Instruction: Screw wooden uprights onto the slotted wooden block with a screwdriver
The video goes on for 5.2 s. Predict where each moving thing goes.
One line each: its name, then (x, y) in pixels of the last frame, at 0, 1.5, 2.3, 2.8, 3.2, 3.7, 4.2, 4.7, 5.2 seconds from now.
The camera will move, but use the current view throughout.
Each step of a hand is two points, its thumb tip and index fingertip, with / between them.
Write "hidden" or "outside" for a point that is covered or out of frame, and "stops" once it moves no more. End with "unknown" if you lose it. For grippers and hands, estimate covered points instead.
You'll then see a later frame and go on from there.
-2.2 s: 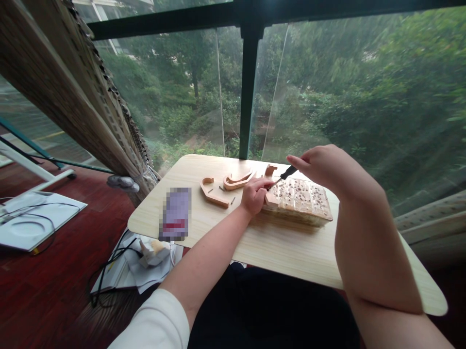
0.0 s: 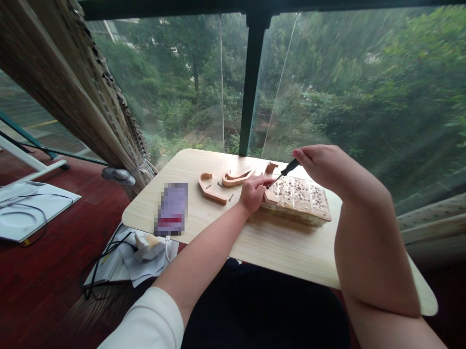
left hand: (263, 186)/(275, 181) (265, 182)/(274, 180) (264, 184)/(274, 180) (262, 185)/(274, 180) (262, 186)/(273, 181) (262, 186)/(274, 179) (263, 185)/(274, 180) (279, 162)/(280, 162) (285, 181)/(281, 175)
right hand: (293, 153)/(291, 162) (292, 155)/(289, 162) (298, 158)/(302, 170) (294, 156)/(293, 169) (295, 156)/(290, 163) (289, 154)/(285, 147) (287, 161)/(298, 153) (288, 162)/(290, 152) (285, 164)/(294, 169)

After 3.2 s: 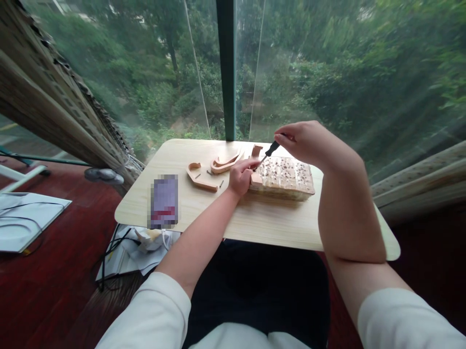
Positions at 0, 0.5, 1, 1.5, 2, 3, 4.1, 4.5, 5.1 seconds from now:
left hand: (249, 169)/(260, 163) (250, 169)/(260, 161) (250, 168)/(261, 162) (263, 144)/(264, 143) (270, 161)/(266, 156) (255, 161)/(262, 161) (251, 165)/(264, 158) stops
right hand: (276, 136)/(273, 144) (271, 134)/(267, 128) (269, 142)/(280, 132) (270, 142)/(273, 132) (267, 145)/(278, 149) (272, 137)/(269, 132) (276, 131)/(274, 141) stops

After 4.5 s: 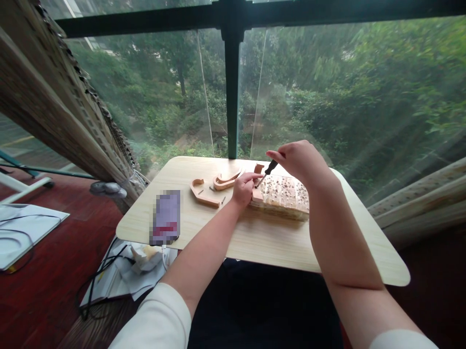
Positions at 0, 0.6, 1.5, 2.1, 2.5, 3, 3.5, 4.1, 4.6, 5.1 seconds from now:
right hand: (268, 152)/(277, 164) (271, 152)/(275, 162) (273, 154)/(282, 166) (272, 155)/(272, 160) (276, 157)/(285, 167) (276, 158)/(282, 166) (273, 158)/(283, 169) (273, 159)/(275, 160) (270, 157)/(273, 163) (265, 156)/(269, 161)

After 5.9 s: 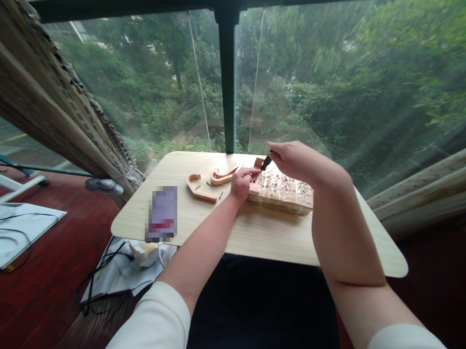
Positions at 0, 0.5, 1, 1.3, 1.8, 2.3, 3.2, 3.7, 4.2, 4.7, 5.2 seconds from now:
black-handled screwdriver: (266, 163) (264, 163) (264, 163) (262, 163) (265, 165) (259, 167) (263, 163) (261, 164) (267, 165) (276, 152) (288, 155)
left hand: (249, 178)/(259, 173) (250, 178)/(260, 174) (249, 178)/(260, 173) (250, 178)/(260, 174) (249, 178)/(259, 174) (249, 177)/(258, 174) (250, 178)/(258, 165) (251, 177)/(259, 164) (250, 179)/(259, 167) (261, 173)/(261, 171) (261, 170)/(263, 167)
right hand: (271, 153)/(268, 156) (261, 151)/(259, 149) (261, 148)/(262, 148) (263, 148)/(269, 158) (269, 154)/(267, 162) (258, 153)/(256, 159) (258, 150)/(264, 153) (259, 150)/(270, 157) (259, 149)/(273, 158) (274, 138)/(280, 149) (299, 140)/(298, 153)

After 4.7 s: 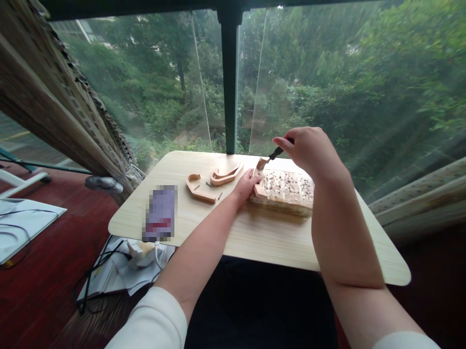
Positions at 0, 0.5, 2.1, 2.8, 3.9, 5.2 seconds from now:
black-handled screwdriver: (276, 153) (288, 157) (295, 175) (269, 158) (265, 165) (267, 165)
right hand: (274, 138)/(280, 150) (300, 141)/(298, 154) (300, 156)/(304, 168) (267, 143)/(268, 146) (260, 151)/(264, 152) (263, 154)/(269, 158)

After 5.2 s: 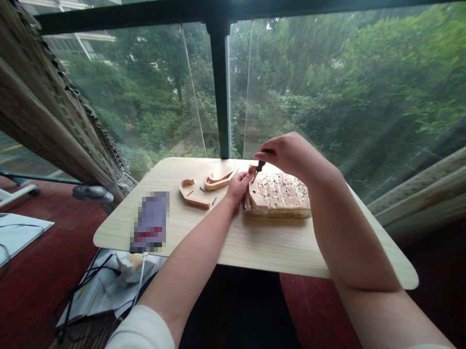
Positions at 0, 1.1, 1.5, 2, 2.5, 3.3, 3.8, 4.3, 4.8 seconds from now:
black-handled screwdriver: (260, 166) (262, 170) (261, 167) (261, 168) (256, 173) (270, 161) (316, 171) stops
curved wooden upright: (216, 185) (216, 185) (216, 185) (216, 185) (216, 185) (216, 185) (216, 185) (218, 185) (239, 155)
left hand: (254, 171)/(254, 176) (260, 175)/(259, 179) (260, 174)/(258, 181) (259, 174)/(258, 181) (258, 175)/(258, 182) (258, 175)/(258, 180) (254, 170)/(257, 177) (225, 179)/(228, 182) (235, 160)/(239, 159)
right hand: (255, 155)/(262, 160) (259, 156)/(260, 159) (255, 153)/(269, 160) (256, 154)/(271, 160) (253, 156)/(265, 163) (272, 144)/(276, 158) (320, 170)/(317, 172) stops

